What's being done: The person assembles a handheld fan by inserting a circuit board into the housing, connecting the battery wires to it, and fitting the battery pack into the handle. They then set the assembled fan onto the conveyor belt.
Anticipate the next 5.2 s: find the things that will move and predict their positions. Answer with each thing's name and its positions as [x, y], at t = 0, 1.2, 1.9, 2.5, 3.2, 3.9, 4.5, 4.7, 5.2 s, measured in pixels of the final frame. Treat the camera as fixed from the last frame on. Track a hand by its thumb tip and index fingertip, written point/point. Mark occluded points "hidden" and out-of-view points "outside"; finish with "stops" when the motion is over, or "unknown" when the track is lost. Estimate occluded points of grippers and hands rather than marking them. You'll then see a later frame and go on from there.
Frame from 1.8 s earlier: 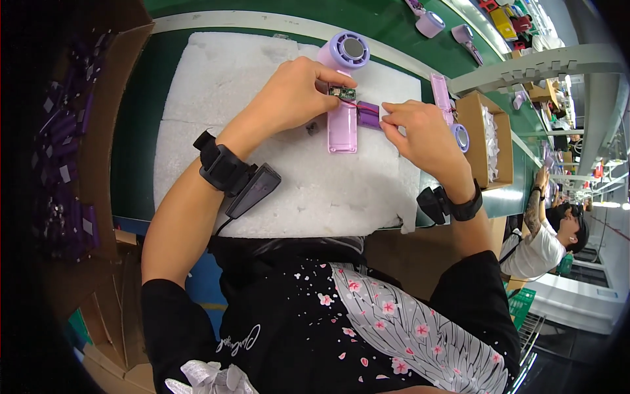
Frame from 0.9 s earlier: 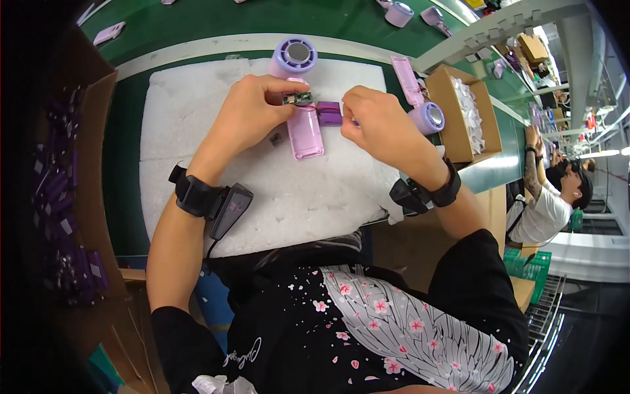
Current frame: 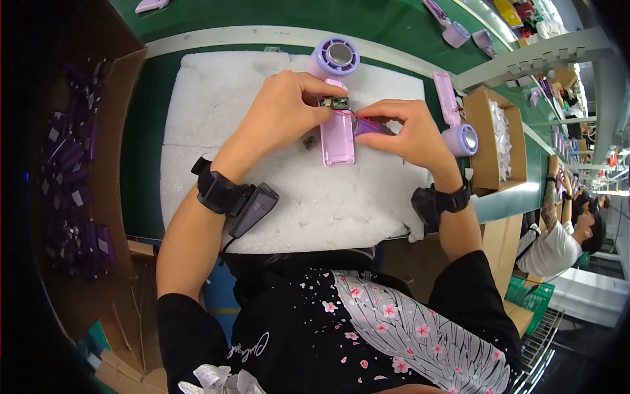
lilac handheld fan housing: [335, 93] [335, 93] [339, 88] [341, 86] [342, 81] [338, 102] outside stops
purple battery pack: [371, 126] [393, 114] [374, 111] [357, 113] [355, 110] [339, 151] [404, 0] stops
small green circuit board: [334, 102] [333, 101] [337, 104] [338, 106] [329, 107] [338, 119] hidden hidden hidden
lilac handheld fan housing: [453, 119] [453, 119] [453, 119] [453, 119] [453, 119] [453, 119] [440, 115] [442, 113] [333, 81]
left hand: [321, 109]/[336, 91] [324, 108]/[335, 90] [325, 105]/[340, 90] [327, 103]/[344, 92] [329, 137]/[336, 99] [334, 144]/[348, 107] [320, 98]/[324, 71] [327, 97]/[330, 74] [313, 72]/[306, 69]
right hand: [360, 136]/[359, 116] [367, 179]/[344, 106] [349, 173]/[341, 122] [351, 167]/[346, 136] [334, 158]/[340, 109] [345, 161]/[345, 130] [433, 83]/[443, 62] [439, 99]/[445, 77] [362, 131]/[336, 115]

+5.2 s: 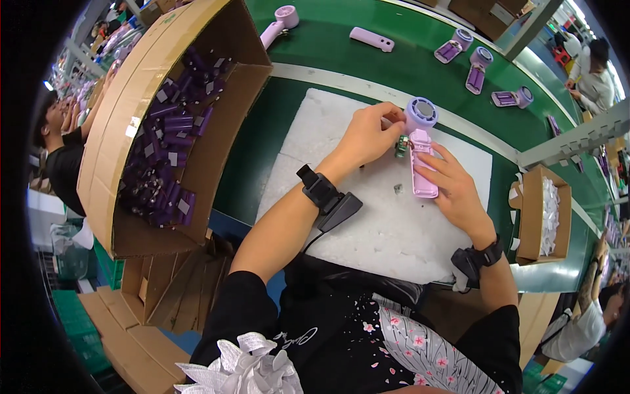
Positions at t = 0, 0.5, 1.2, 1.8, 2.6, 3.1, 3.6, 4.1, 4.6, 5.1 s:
lilac handheld fan housing: [420, 140] [405, 141] [412, 139] [411, 133] [413, 147] [401, 159] stops
small green circuit board: [402, 147] [391, 136] hidden hidden hidden [380, 172] [380, 172] [380, 172] [367, 159] [392, 170]
purple battery pack: hidden hidden hidden hidden hidden hidden hidden [400, 132] [415, 173] [419, 191]
lilac handheld fan housing: [278, 27] [278, 27] [300, 30] [361, 26] [507, 189] [508, 184] stops
left hand: [404, 129]/[398, 124] [403, 145]/[401, 129] [419, 143]/[416, 127] [419, 137]/[419, 120] [409, 143]/[409, 139] [245, 107]/[237, 91] [211, 101]/[210, 95] [358, 149]/[368, 142] [378, 182]/[379, 159] [391, 183]/[395, 169]
right hand: [433, 187]/[415, 169] [414, 200]/[407, 190] [320, 51]/[302, 38] [375, 17]/[380, 11] [495, 227]/[501, 212] [416, 176]/[426, 143] [409, 175]/[414, 145] [414, 163]/[441, 137] [401, 169]/[412, 159] [407, 182]/[415, 170]

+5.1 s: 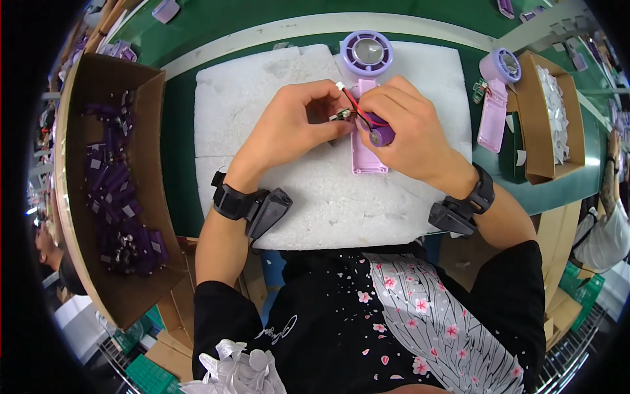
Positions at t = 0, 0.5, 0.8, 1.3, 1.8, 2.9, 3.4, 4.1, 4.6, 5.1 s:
small green circuit board: [341, 115] [343, 121] [345, 109] [338, 110] [347, 119] [336, 102] [342, 102] [365, 106] [369, 103] [370, 100]
purple battery pack: [380, 131] [383, 130] [391, 130] [403, 129] [401, 132] [397, 135] [398, 141] [402, 131] [406, 122] [405, 116]
left hand: [345, 130]/[345, 112] [334, 126]/[352, 115] [334, 128]/[350, 120] [342, 126]/[348, 106] [351, 115]/[352, 115] [338, 128]/[334, 96] [344, 126]/[344, 92] [346, 123]/[358, 95] [348, 118]/[357, 100] [345, 114]/[355, 100]
right hand: [363, 122]/[364, 107] [363, 127]/[364, 104] [364, 131]/[367, 104] [369, 125]/[371, 108] [374, 125]/[371, 113] [368, 126]/[364, 116] [368, 128]/[367, 122] [372, 121]/[370, 92] [369, 116]/[373, 85] [366, 112]/[370, 81]

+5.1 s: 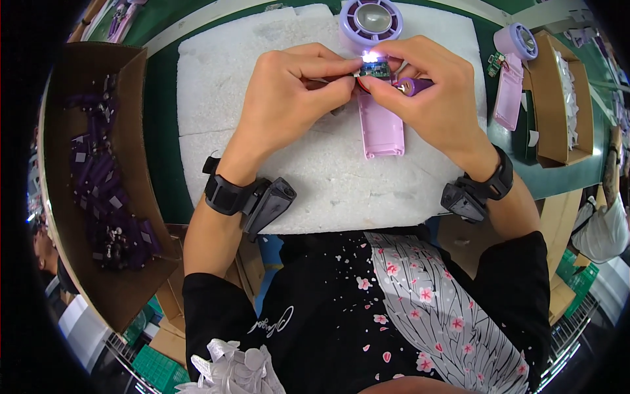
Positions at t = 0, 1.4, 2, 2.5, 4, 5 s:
small green circuit board: [374, 67] [385, 74] [376, 82] [356, 69] [372, 75] [354, 63]
purple battery pack: [413, 87] [430, 87] [423, 95] [405, 93] [412, 97] [400, 86]
left hand: [345, 83]/[356, 67] [364, 85]/[377, 60] [355, 96]/[383, 71] [341, 84]/[363, 58] [358, 88]/[382, 66] [348, 75]/[361, 49]
right hand: [369, 81]/[374, 47] [394, 79]/[391, 59] [389, 106]/[404, 79] [416, 100]/[422, 82] [432, 105]/[432, 99] [402, 87]/[408, 69]

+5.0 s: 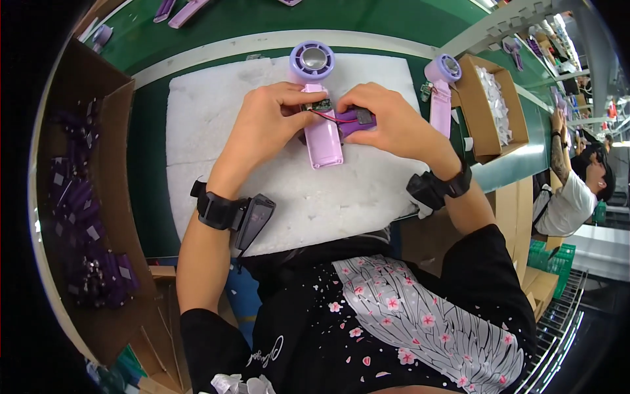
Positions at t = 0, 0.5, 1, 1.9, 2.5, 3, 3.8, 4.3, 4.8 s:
lilac handheld fan housing: [316, 97] [316, 97] [316, 97] [315, 96] [317, 96] [325, 106] [340, 103] outside outside
small green circuit board: [316, 105] [316, 107] [316, 107] [324, 106] [316, 107] [323, 118] [330, 116] hidden hidden
purple battery pack: [355, 121] [363, 135] [362, 140] [326, 140] [322, 136] [330, 144] [336, 146] [346, 8] hidden
lilac handheld fan housing: [195, 6] [195, 6] [195, 6] [195, 6] [195, 6] [195, 6] [195, 6] [195, 6] outside
left hand: [311, 117]/[321, 94] [313, 115]/[322, 93] [313, 115]/[321, 94] [310, 111]/[321, 94] [314, 124]/[322, 97] [324, 141]/[328, 106] [331, 137]/[339, 100] [327, 108]/[328, 85] [334, 110]/[336, 94]
right hand: [357, 122]/[361, 106] [371, 157]/[336, 113] [377, 177]/[341, 112] [341, 172]/[328, 128] [338, 167]/[334, 131] [329, 144]/[332, 120] [348, 168]/[338, 121] [348, 19]/outside [330, 6]/outside

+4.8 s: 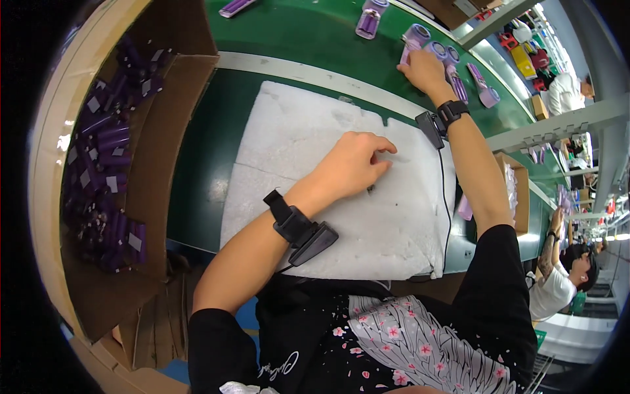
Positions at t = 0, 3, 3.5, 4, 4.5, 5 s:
lilac handheld fan housing: [412, 45] [390, 170] [363, 156] [398, 157] stops
small green circuit board: hidden [370, 179] [337, 163] [364, 168] [368, 168] [371, 161]
purple battery pack: hidden [381, 126] [404, 185] [401, 180] [405, 187] [403, 186]
left hand: [386, 164]/[391, 151] [331, 54]/[336, 61] [352, 179]/[348, 145] [362, 182]/[370, 165] [371, 186]/[382, 168] [371, 179]/[374, 167]

